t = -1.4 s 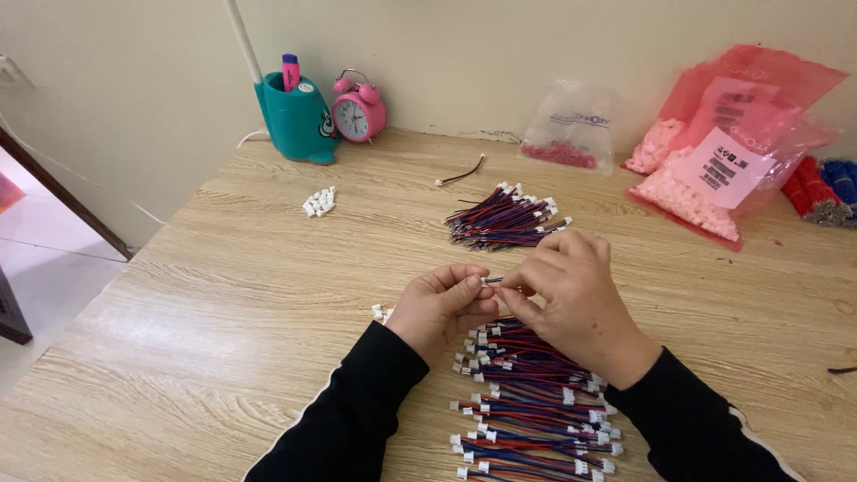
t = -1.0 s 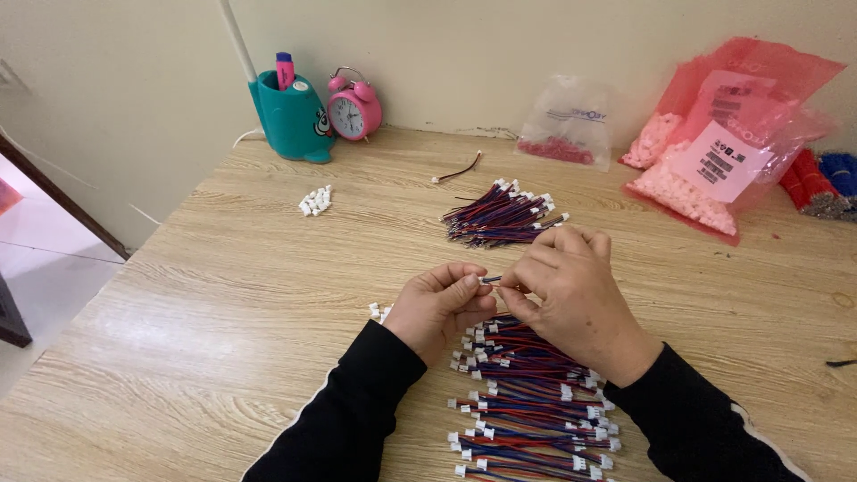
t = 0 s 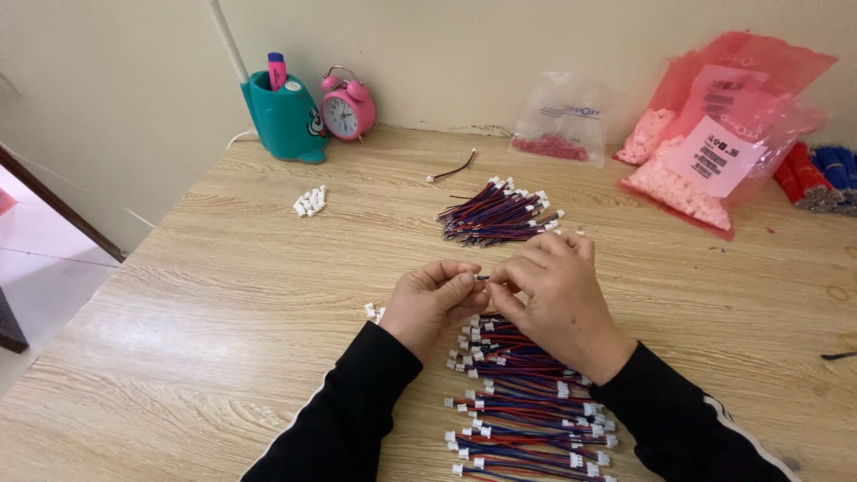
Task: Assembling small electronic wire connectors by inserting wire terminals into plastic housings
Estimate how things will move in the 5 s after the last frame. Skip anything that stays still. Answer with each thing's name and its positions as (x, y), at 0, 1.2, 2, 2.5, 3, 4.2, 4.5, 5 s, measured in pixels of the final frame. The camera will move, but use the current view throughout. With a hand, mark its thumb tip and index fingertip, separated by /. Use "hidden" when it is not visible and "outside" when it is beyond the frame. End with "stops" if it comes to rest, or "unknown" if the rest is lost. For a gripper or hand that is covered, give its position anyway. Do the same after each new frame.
three-wire cable with white plug: (487, 278) (540, 306) (514, 318) stops
three-wire cable with white plug: hidden (527, 239) (556, 214) (513, 265) (499, 273) (499, 282) (496, 276) (491, 271)
left hand: (470, 275)/(476, 268) (534, 334)/(525, 297) (501, 288)/(502, 255) (503, 267)/(512, 238) (491, 279)/(494, 291) (486, 285)/(490, 281) (484, 276)/(483, 273) (477, 269)/(482, 273)
right hand: (491, 280)/(498, 286) (553, 248)/(562, 239) (587, 218)/(585, 197) (519, 269)/(505, 229) (501, 282)/(492, 238) (509, 278)/(505, 286) (511, 271)/(507, 284) (505, 263)/(500, 273)

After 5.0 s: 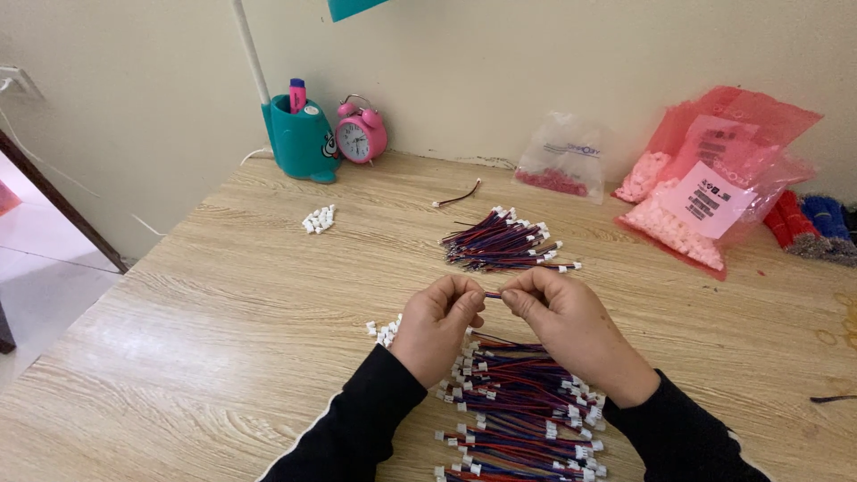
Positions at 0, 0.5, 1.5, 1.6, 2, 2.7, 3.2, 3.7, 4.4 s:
three-wire cable with white plug: (493, 296) (491, 298) (495, 295) (497, 301) (511, 295) (500, 304) (502, 306) (492, 319) (487, 320)
left hand: (479, 294)/(483, 298) (478, 292)/(486, 304) (488, 295)/(489, 293) (488, 300)/(487, 298) (442, 276)/(440, 254) (439, 317)/(433, 305) (462, 299)/(465, 292) (475, 320)/(479, 309) (476, 315)/(478, 316)
right hand: (507, 289)/(502, 298) (500, 300)/(500, 304) (502, 296)/(499, 285) (501, 299)/(493, 295) (513, 295)/(516, 305) (507, 304)/(501, 309) (508, 308)/(505, 311) (496, 316)/(497, 324) (494, 319)/(496, 326)

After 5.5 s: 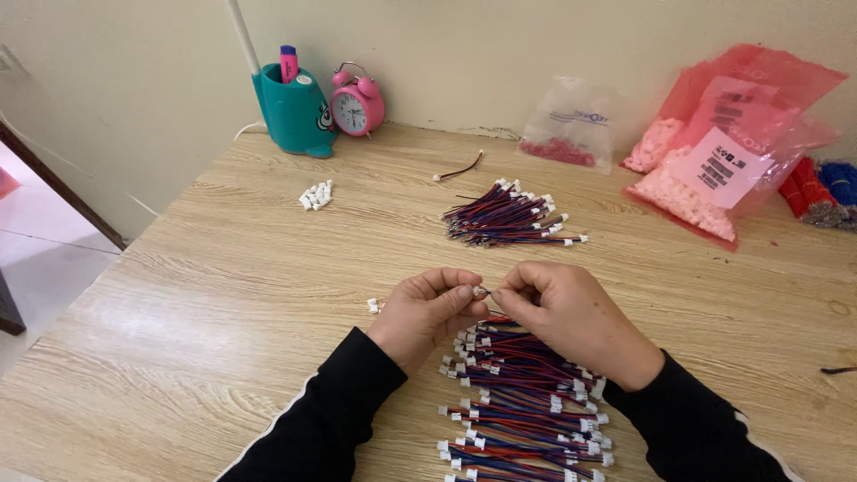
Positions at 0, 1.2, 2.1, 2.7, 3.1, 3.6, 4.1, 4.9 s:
three-wire cable with white plug: (491, 293) (487, 294) (486, 288) (486, 287) (483, 289) (532, 318) (518, 319) (518, 319)
small white connector housing: (478, 291) (482, 293) (474, 288) (474, 287) (474, 288) (475, 299) (475, 310) (475, 310)
three-wire cable with white plug: hidden hidden hidden hidden hidden (533, 242) (535, 240) (512, 273)
left hand: (470, 289)/(476, 282) (474, 294)/(480, 286) (466, 286)/(473, 280) (467, 287)/(475, 279) (467, 287)/(473, 281) (495, 315)/(497, 313) (487, 303)/(492, 296) (506, 282)/(509, 263)
right hand: (500, 295)/(503, 302) (489, 295)/(492, 305) (491, 290)/(499, 298) (493, 286)/(500, 298) (483, 289)/(489, 297) (580, 248)/(576, 243) (571, 242)/(569, 243) (529, 271)/(522, 259)

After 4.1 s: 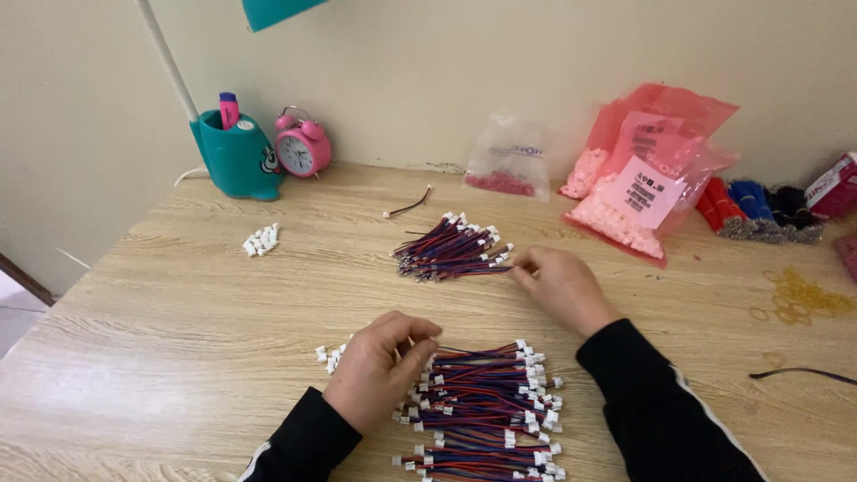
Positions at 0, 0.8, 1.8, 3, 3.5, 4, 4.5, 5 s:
three-wire cable with white plug: (482, 272) (453, 312) (466, 300) (436, 309) stops
left hand: (434, 342)/(439, 334) (447, 322)/(448, 303) (420, 319)/(426, 320) (420, 306)/(426, 306) (421, 308)/(422, 308) (424, 311)/(431, 314) (413, 301)/(427, 300) (421, 307)/(427, 310)
right hand: (516, 271)/(515, 272) (470, 308)/(464, 296) (509, 291)/(503, 273) (452, 311)/(451, 326) (450, 311)/(438, 303) (446, 315)/(441, 320) stops

